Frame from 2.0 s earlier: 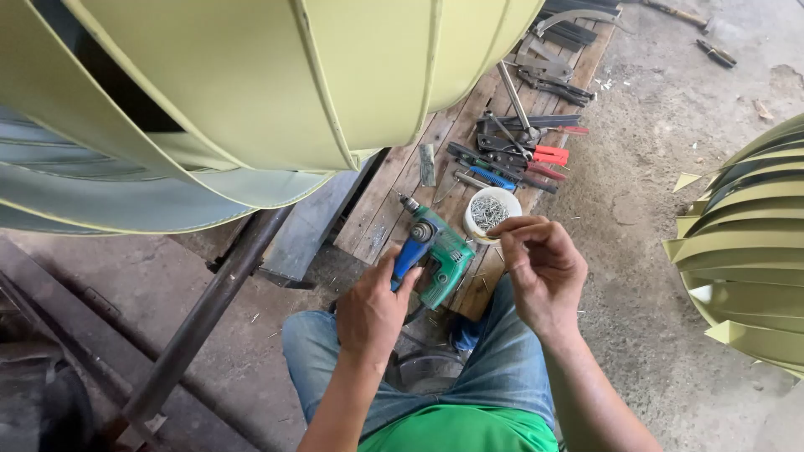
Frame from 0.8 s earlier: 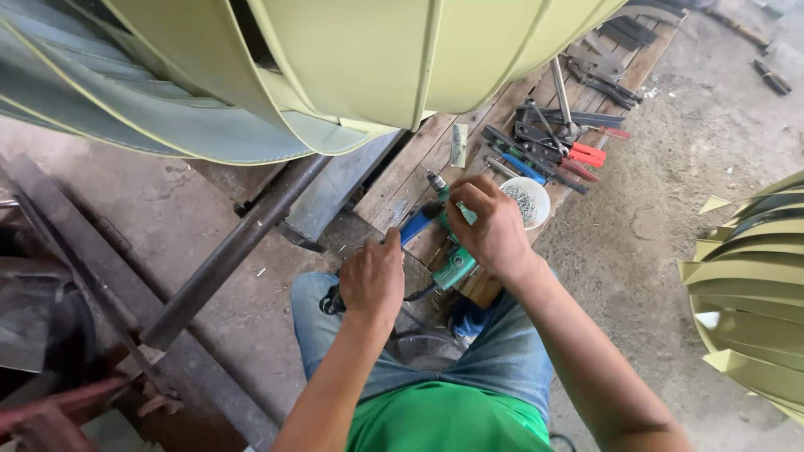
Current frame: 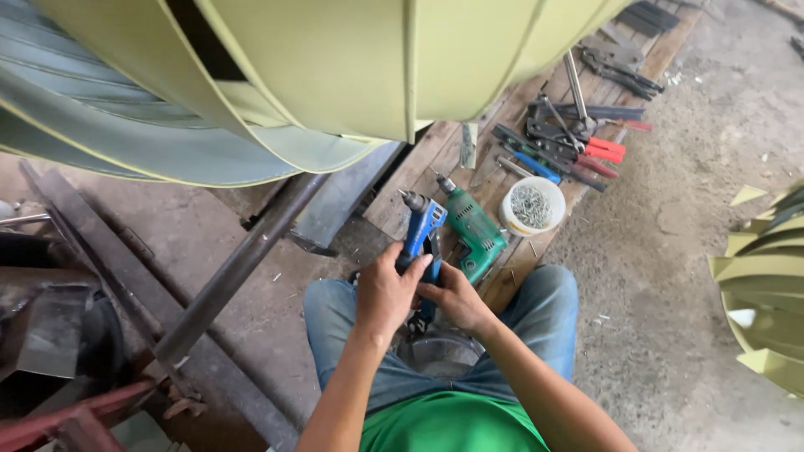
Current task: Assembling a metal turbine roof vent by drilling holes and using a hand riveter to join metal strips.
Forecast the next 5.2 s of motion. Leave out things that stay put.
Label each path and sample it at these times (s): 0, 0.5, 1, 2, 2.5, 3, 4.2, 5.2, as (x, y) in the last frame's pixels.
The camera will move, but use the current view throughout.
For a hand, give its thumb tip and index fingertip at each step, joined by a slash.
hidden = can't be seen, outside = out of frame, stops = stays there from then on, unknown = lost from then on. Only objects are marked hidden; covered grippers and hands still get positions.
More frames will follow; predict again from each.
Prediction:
blue hand riveter: (422, 236) (536, 201) stops
large yellow-green metal turbine vent: (289, 69) (289, 69) (289, 69) outside (258, 4) (241, 35) (299, 57) (265, 58)
left hand: (429, 255)/(414, 252) (480, 312)/(472, 297) (136, 234)/(151, 252) outside (22, 84)/(28, 104) (9, 179)/(4, 197) (354, 129)/(370, 113) (369, 118)/(366, 116)
right hand: (417, 286)/(417, 272) (548, 223)/(567, 198) (546, 171)/(556, 163) (520, 68)/(490, 45) (490, 34)/(463, 20) (491, 38)/(463, 25) (376, 117)/(391, 92) (384, 125)/(399, 100)

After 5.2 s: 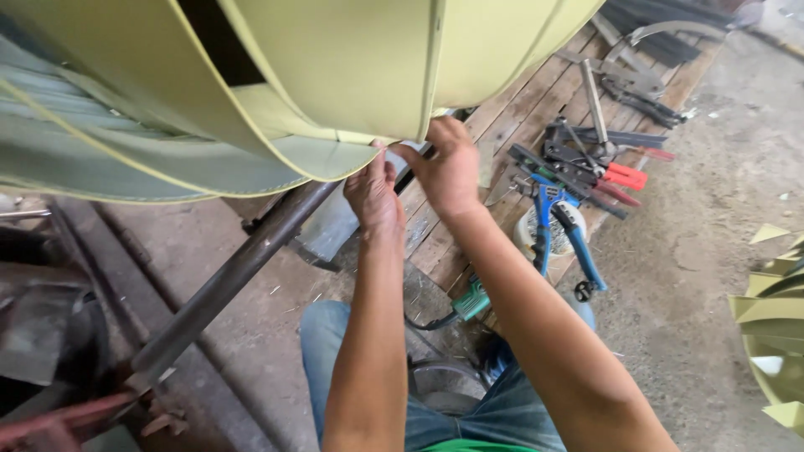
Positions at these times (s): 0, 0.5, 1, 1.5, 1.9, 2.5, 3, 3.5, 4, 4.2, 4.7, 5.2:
green electric drill: (474, 298) (488, 253) (484, 244) (516, 287) (488, 252) (473, 246) (467, 247) (468, 248) (463, 246) (461, 246) (465, 267) (479, 248)
large yellow-green metal turbine vent: (270, 82) (244, 113) (246, 88) (247, 90) (255, 91) (267, 87) (284, 87) (278, 95) (276, 94) (272, 92) (266, 87) (283, 94)
right hand: (391, 151)/(408, 127) (478, 302)/(506, 304) (466, 263)/(479, 258) (520, 320)/(525, 284) (486, 286)/(514, 254) (467, 278)/(498, 247) (458, 276)/(493, 245) (458, 275)/(496, 242) (455, 272)/(495, 239) (453, 271)/(493, 239) (457, 302)/(496, 269) (497, 241)/(475, 240)

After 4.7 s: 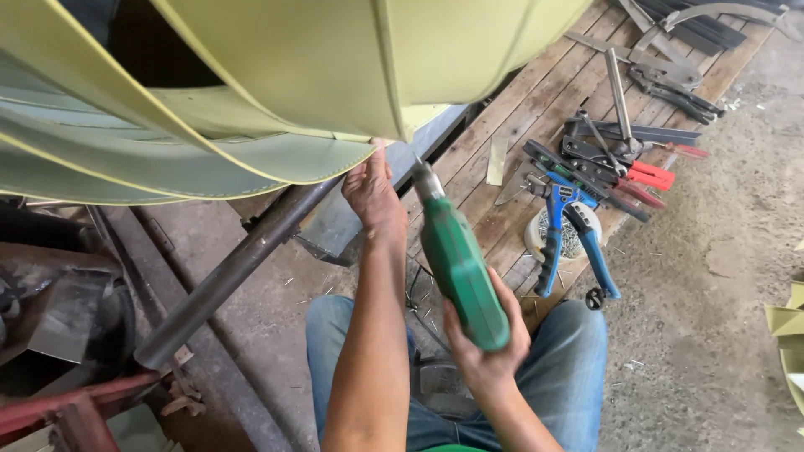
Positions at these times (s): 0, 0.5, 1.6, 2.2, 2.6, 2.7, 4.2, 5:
blue hand riveter: (563, 221) (563, 221) (498, 212) (447, 186) (425, 195) (428, 195) (437, 211) (439, 207)
green electric drill: (460, 270) (485, 246) (494, 257) stops
large yellow-green metal turbine vent: (258, 82) (274, 88) (260, 84) (265, 83) (296, 67) (306, 80) (279, 44) (279, 44)
left hand: (374, 142)/(377, 146) (374, 144)/(373, 145) (377, 141)/(379, 144) (376, 145)/(379, 150) (375, 178)/(372, 174) (375, 185)/(367, 176) (460, 183)/(443, 166) (462, 182)/(451, 182)
right hand: (447, 308)/(489, 275) (503, 240)/(481, 238) (470, 222)/(490, 210) (418, 189)/(454, 181) (408, 206)/(435, 189) (411, 205)/(437, 191) (422, 262)/(425, 221) (422, 258)/(427, 217)

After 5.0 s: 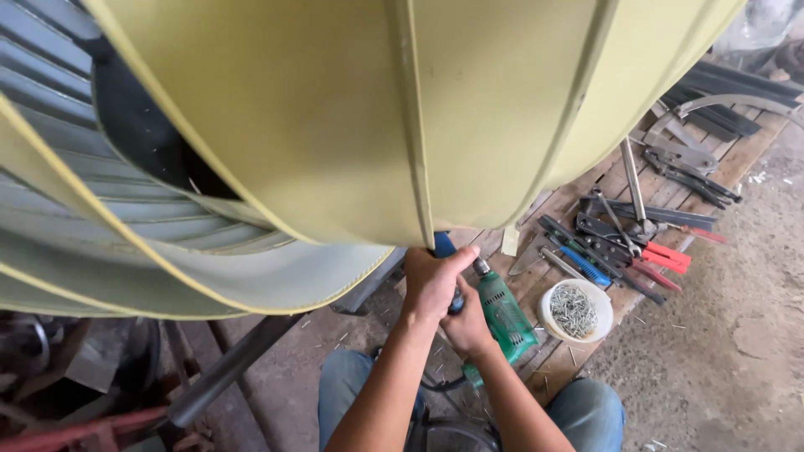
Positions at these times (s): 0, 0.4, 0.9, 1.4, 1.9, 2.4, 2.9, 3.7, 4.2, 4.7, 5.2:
blue hand riveter: (447, 264) (441, 247) (438, 241) (425, 230) (429, 266) (424, 272) (436, 265) (414, 337) (424, 364) (436, 364) (439, 373)
left hand: (471, 244)/(460, 241) (465, 235)/(455, 236) (467, 229)/(450, 238) (451, 220)/(435, 230) (420, 348)/(381, 286) (401, 335)/(368, 280) (387, 300)/(382, 289) (414, 386)/(404, 394) (415, 402)/(386, 408) (423, 407)/(394, 411) (425, 414)/(400, 407)
right hand: (428, 306)/(436, 266) (440, 310)/(449, 259) (420, 280)/(430, 254) (421, 287)/(430, 256) (404, 290)/(406, 260) (402, 269)/(404, 250) (416, 256)/(415, 264) (447, 357)/(410, 373) (571, 301)/(574, 287) (564, 284)/(566, 271) (568, 271)/(569, 272)

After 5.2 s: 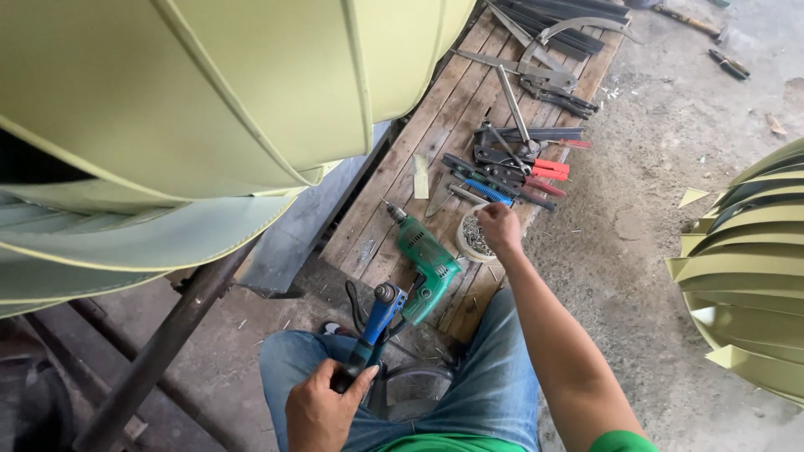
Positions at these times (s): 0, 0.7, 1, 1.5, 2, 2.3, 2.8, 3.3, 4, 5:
blue hand riveter: (376, 326) (393, 310) (385, 314) (384, 314) (377, 314) (374, 291) (502, 235) (486, 217) stops
large yellow-green metal turbine vent: (195, 119) (195, 119) (195, 119) (195, 119) (195, 119) (195, 119) (195, 119) (195, 119) (237, 130) (219, 132)
small silver rivet: (479, 213) (408, 276) (407, 282) (404, 285) (383, 269) (355, 247) hidden hidden hidden hidden
left hand: (372, 369)/(348, 372) (383, 349)/(354, 359) (379, 352)/(349, 361) (374, 354)/(347, 360) (375, 360)/(346, 374) (370, 347)/(353, 362) (507, 292)/(485, 274) (316, 286)/(336, 292) (277, 189)/(303, 170) (282, 183)/(300, 173)
right hand: (480, 211)/(482, 212) (416, 280)/(410, 272) (419, 281)/(411, 274) (415, 291)/(409, 282) (408, 299)/(405, 264) (390, 331)/(391, 308) (517, 258)/(525, 249) (510, 229)/(516, 221) (288, 178)/(297, 162) (302, 182)/(304, 172)

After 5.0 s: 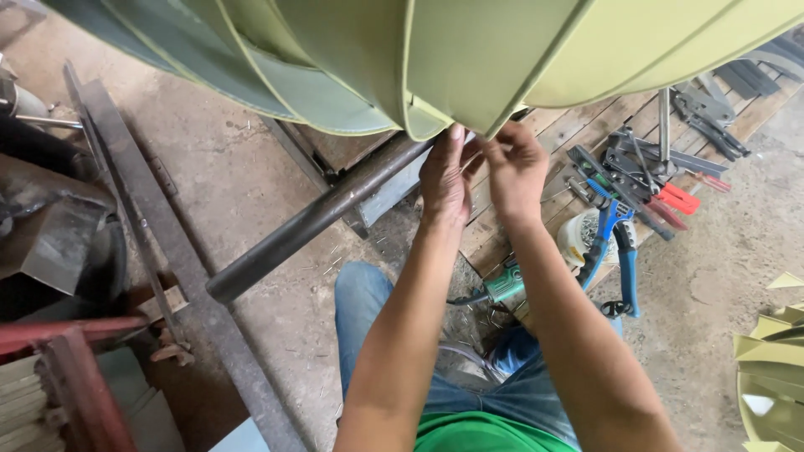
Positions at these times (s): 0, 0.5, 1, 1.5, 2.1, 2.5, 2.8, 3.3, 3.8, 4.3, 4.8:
green electric drill: (506, 280) (506, 280) (506, 280) (506, 280) (506, 280) (523, 239) (520, 235) (568, 293) (567, 265) (564, 260) (559, 273)
large yellow-green metal turbine vent: (440, 56) (400, 48) (420, 59) (437, 58) (415, 70) (388, 56) (378, 37) (350, 47) (357, 49) (365, 49) (375, 79)
left hand: (454, 130)/(464, 127) (439, 130)/(450, 133) (475, 123)/(460, 114) (482, 127)/(474, 118) (462, 136)/(463, 139) (465, 138)/(450, 131) (469, 134)/(455, 131) (475, 130)/(467, 132) (476, 131)/(465, 129) (474, 136)/(462, 126) (461, 156)/(437, 139)
right hand: (482, 136)/(484, 126) (516, 111)/(483, 105) (510, 131)/(518, 120) (499, 120)/(510, 111) (509, 242)/(533, 235) (506, 260)/(547, 267) (500, 251)/(513, 245) (553, 330)/(581, 288) (542, 306)/(581, 261) (537, 297)/(579, 253) (535, 309)/(584, 261)

